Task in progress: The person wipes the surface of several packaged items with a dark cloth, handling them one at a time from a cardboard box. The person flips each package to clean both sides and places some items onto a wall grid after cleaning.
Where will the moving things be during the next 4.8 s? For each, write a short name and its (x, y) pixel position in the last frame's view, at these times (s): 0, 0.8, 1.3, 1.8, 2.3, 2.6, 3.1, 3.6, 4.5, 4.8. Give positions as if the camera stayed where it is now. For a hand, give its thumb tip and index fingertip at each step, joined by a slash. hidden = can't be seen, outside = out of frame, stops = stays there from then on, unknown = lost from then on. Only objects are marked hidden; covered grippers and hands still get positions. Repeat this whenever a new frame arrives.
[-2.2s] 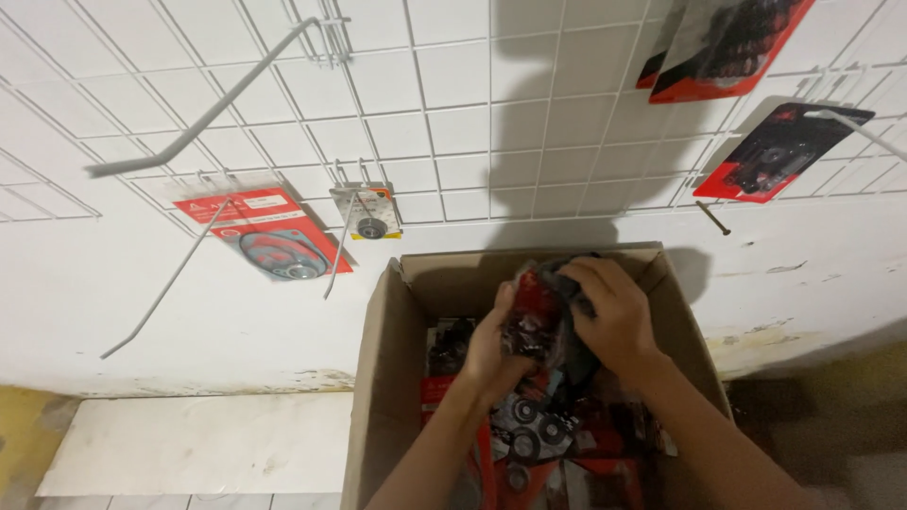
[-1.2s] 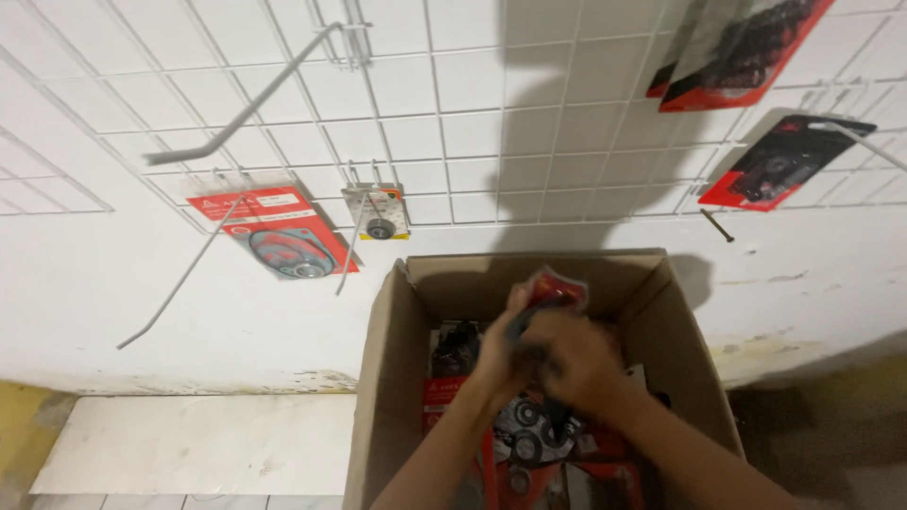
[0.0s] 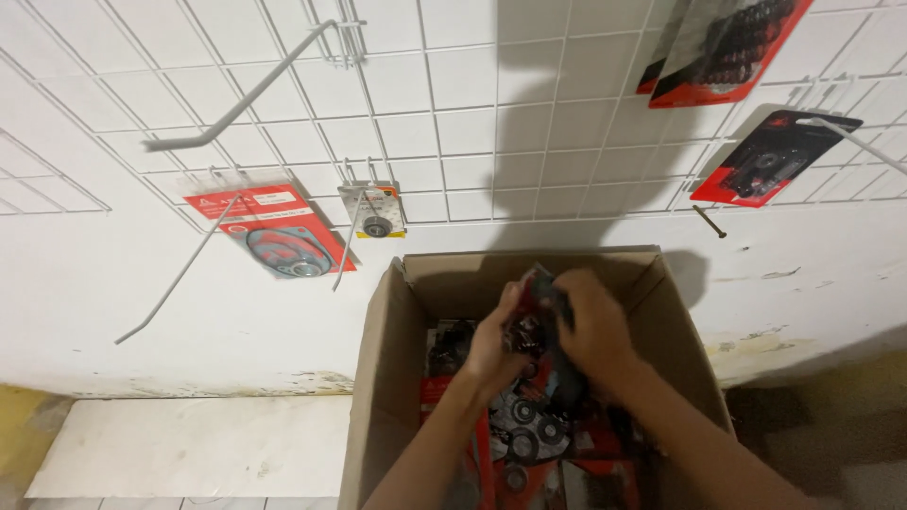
dark cloth with yellow underside: (563, 347) (594, 358) (549, 295) (541, 307) (577, 272) (566, 272) (567, 273) (533, 312) (539, 313) (553, 294)
small red blister pack of rollers: (533, 312) (528, 300) (521, 303) (526, 307) (533, 317) (546, 320) (532, 316) (533, 313) (500, 299) (500, 298)
left hand: (518, 282)/(535, 272) (505, 273)/(505, 253) (519, 273)/(529, 243) (491, 258)/(526, 266) (496, 246)/(525, 255) (511, 277)/(540, 274) (490, 247)/(539, 257) (505, 266)/(546, 275) (454, 253)/(507, 262) (465, 252)/(508, 265)
right hand: (562, 303)/(555, 286) (541, 311)/(545, 276) (563, 308)/(530, 298) (524, 339)/(504, 339) (588, 293)/(558, 274) (580, 300)/(544, 279) (579, 302)/(551, 289) (518, 351)/(494, 352) (539, 344)/(513, 349) (548, 325)/(530, 318)

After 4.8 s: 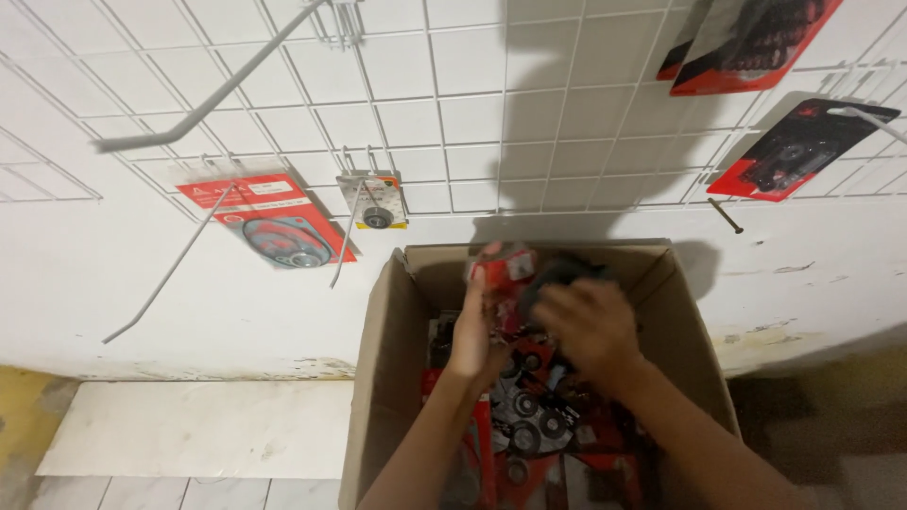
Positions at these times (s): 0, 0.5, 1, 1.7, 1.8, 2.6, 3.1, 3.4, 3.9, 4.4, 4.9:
dark cloth with yellow underside: (560, 283) (557, 350) (579, 457) stops
small red blister pack of rollers: (505, 286) (480, 279) (510, 281) (582, 191) (597, 158) outside outside outside outside outside outside
left hand: (469, 238)/(514, 251) (444, 254)/(458, 228) (476, 260)/(501, 265) (542, 218)/(538, 203) (562, 190)/(539, 92) outside outside outside outside outside outside
right hand: (554, 314)/(535, 306) (536, 322)/(530, 300) (562, 284)/(542, 282) (658, 236)/(672, 187) (688, 212)/(694, 163) (774, 15)/outside outside outside outside outside outside

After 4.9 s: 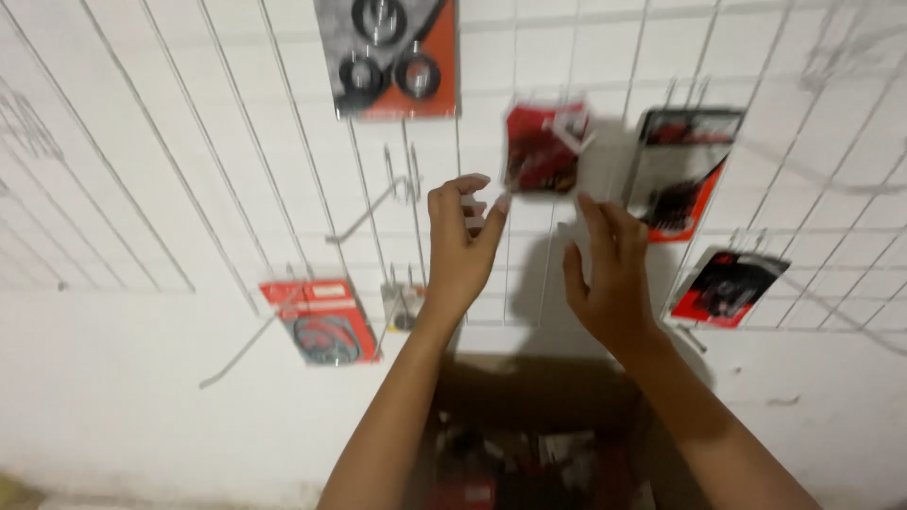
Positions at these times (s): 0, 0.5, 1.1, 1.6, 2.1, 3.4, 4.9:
dark cloth with yellow underside: (546, 489) (559, 430) (591, 391) (612, 386) (526, 407) (525, 405) (498, 438)
red ASTA gasket pack: (462, 497) (462, 497) (509, 420) (526, 371) (538, 371) (547, 421) (518, 412)
left hand: (505, 202)/(486, 184) (537, 347)/(525, 330) (519, 406)/(523, 393) (514, 400)/(526, 394) (509, 405)/(543, 401) (493, 411)/(554, 419) (497, 437)/(505, 410)
right hand: (567, 243)/(579, 196) (538, 431)/(537, 370) (590, 384)/(589, 374) (588, 366)/(597, 379) (510, 438)/(530, 373) (527, 427)/(524, 387) (494, 467)/(479, 423)

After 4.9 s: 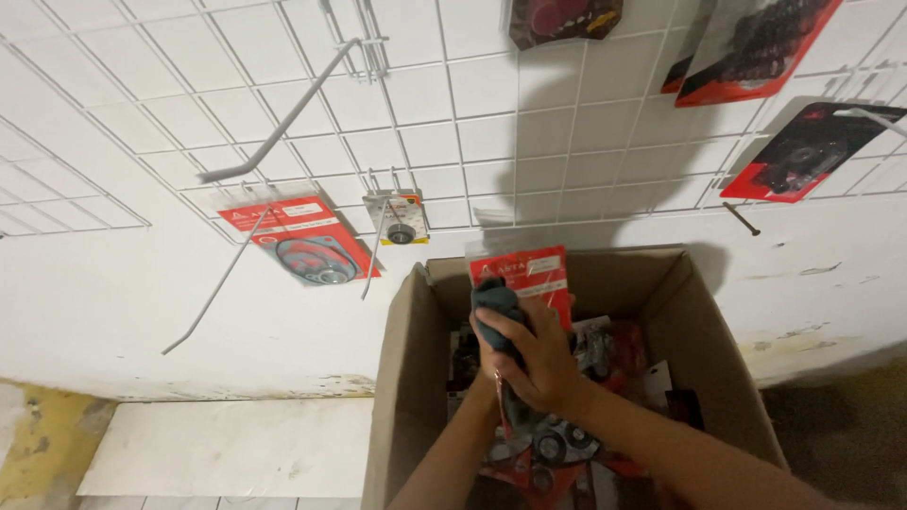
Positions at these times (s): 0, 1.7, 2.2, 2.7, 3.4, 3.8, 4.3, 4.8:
dark cloth with yellow underside: (499, 315) (494, 413) (501, 383) (503, 373) (520, 384) (534, 364) (526, 367) (519, 378)
red ASTA gasket pack: (524, 333) (548, 352) (524, 337) (504, 325) (529, 316) (539, 317) (550, 326) (544, 323)
left hand: (497, 313)/(506, 277) (489, 303)/(534, 298) (464, 303)/(519, 296) (436, 287)/(511, 288) (449, 308)/(517, 294) (472, 318)/(519, 312) (482, 315)/(544, 312) (486, 321)/(528, 312)
right hand: (494, 362)/(475, 314) (492, 439)/(466, 437) (499, 413)/(481, 396) (511, 406)/(479, 372) (508, 438)/(483, 421) (528, 408)/(502, 378) (514, 384)/(507, 342) (509, 399)/(492, 367)

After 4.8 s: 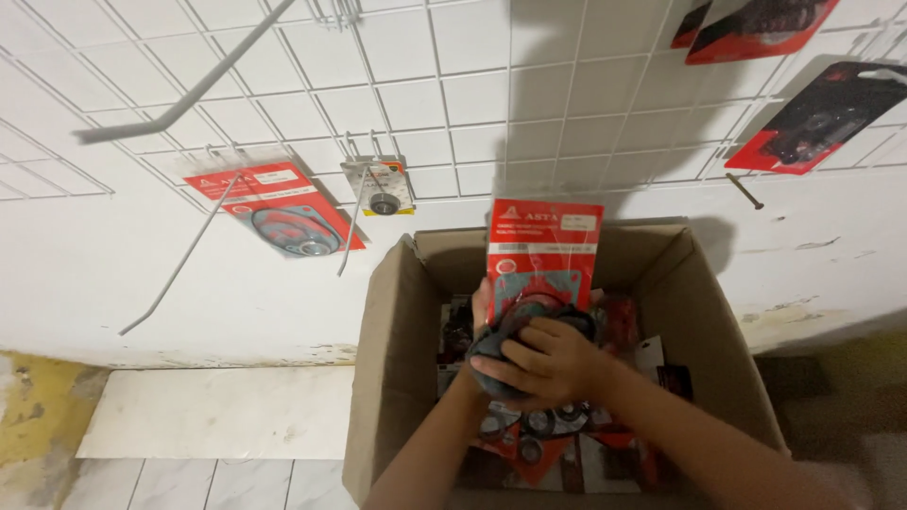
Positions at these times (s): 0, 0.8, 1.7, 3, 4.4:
dark cloth with yellow underside: (513, 351) (522, 316) (522, 304) (528, 285) (540, 284)
red ASTA gasket pack: (540, 295) (534, 320) (545, 328) (555, 333) (542, 333)
left hand: (480, 293)/(524, 284) (460, 283)/(517, 281) (487, 288)/(542, 289) (481, 283)/(528, 283) (478, 274)/(528, 273)
right hand: (502, 372)/(485, 341) (510, 330)/(505, 286) (508, 314)/(512, 264) (517, 298)/(524, 255) (527, 299)/(529, 255)

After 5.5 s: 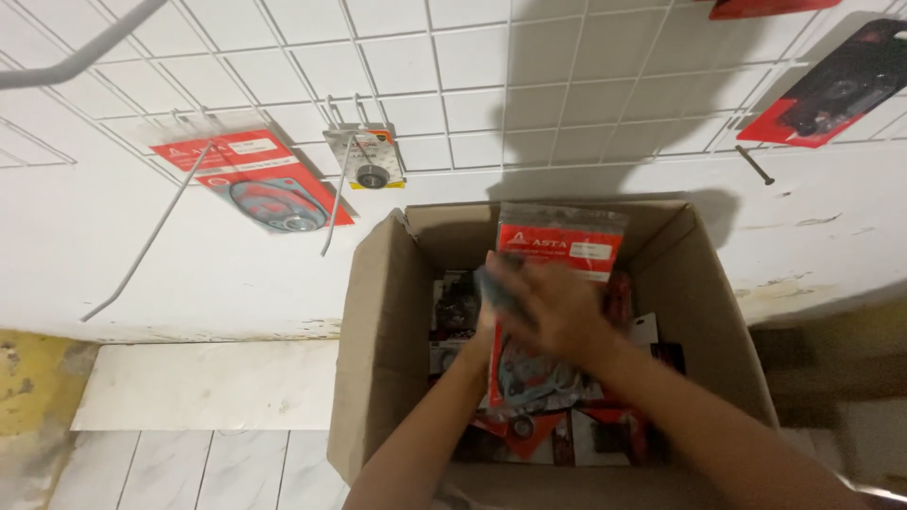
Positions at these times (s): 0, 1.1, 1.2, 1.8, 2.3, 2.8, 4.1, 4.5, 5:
dark cloth with yellow underside: (506, 295) (521, 290) (500, 340) (507, 304) (525, 277) (531, 260) (502, 340) (502, 320) (601, 255)
red ASTA gasket pack: (551, 312) (542, 312) (535, 310) (544, 317) (533, 313) (535, 310) (519, 297) (534, 301) (521, 301)
left hand: (488, 260)/(544, 259) (480, 252)/(523, 256) (484, 252)/(533, 236) (465, 254)/(515, 249) (462, 251)/(515, 249) (467, 249)/(532, 246) (456, 252)/(490, 249) (464, 249)/(512, 248) (447, 257)/(500, 245)
right hand: (498, 308)/(493, 261) (507, 307)/(506, 260) (485, 362)/(471, 315) (509, 328)/(492, 280) (518, 305)/(498, 262) (522, 293)/(515, 245) (478, 374)/(465, 335) (493, 337)/(484, 291) (577, 209)/(585, 198)

